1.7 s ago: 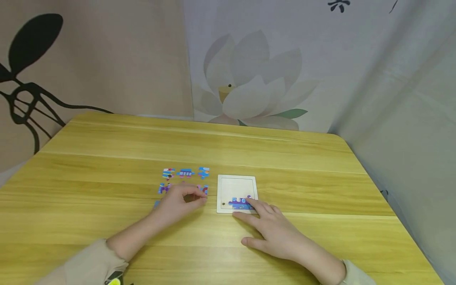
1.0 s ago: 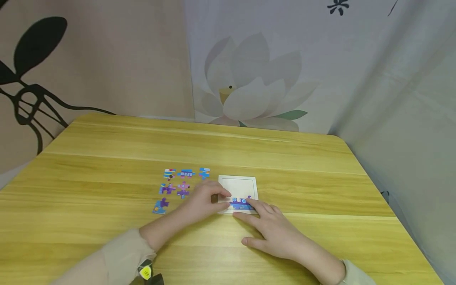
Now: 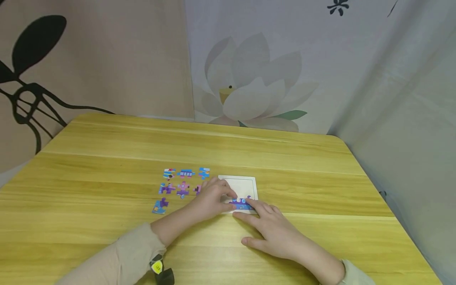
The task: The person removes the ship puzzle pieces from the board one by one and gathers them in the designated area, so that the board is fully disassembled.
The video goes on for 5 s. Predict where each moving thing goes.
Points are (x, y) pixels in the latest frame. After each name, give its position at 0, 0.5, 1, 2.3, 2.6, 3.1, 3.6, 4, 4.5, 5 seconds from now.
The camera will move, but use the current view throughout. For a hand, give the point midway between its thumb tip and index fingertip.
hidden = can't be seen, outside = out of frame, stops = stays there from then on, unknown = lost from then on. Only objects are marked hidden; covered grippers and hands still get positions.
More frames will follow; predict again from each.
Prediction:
blue puzzle piece with ship portholes: (239, 204) (239, 204) (240, 203) (226, 206) (214, 204) (201, 207) (188, 205) (183, 206) stops
left hand: (232, 205) (232, 205) (233, 204) (219, 202) (207, 202) (194, 204) (181, 202) (175, 202) (174, 204) (175, 206)

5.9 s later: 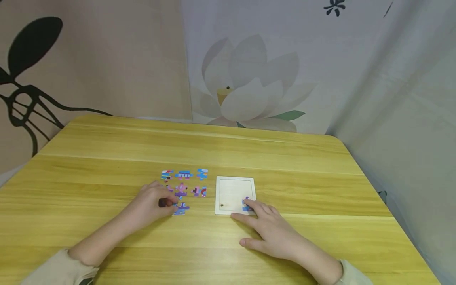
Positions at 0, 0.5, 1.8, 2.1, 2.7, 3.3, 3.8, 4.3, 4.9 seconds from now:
left hand: (173, 209) (173, 209) (205, 203) (213, 203) (232, 202) (242, 200) (244, 202) stops
right hand: (232, 227) (232, 227) (232, 228) (236, 228) (246, 230) (246, 230) unknown

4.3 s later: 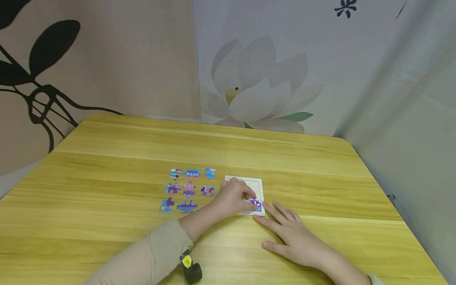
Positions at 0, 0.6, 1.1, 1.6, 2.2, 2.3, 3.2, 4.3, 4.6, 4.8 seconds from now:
purple and blue corner puzzle piece: (256, 205) (256, 204) (257, 205) (252, 202) (241, 204) (237, 204) (209, 207) stops
left hand: (252, 204) (252, 203) (252, 201) (250, 196) (238, 198) (234, 198) (205, 202) (205, 203) stops

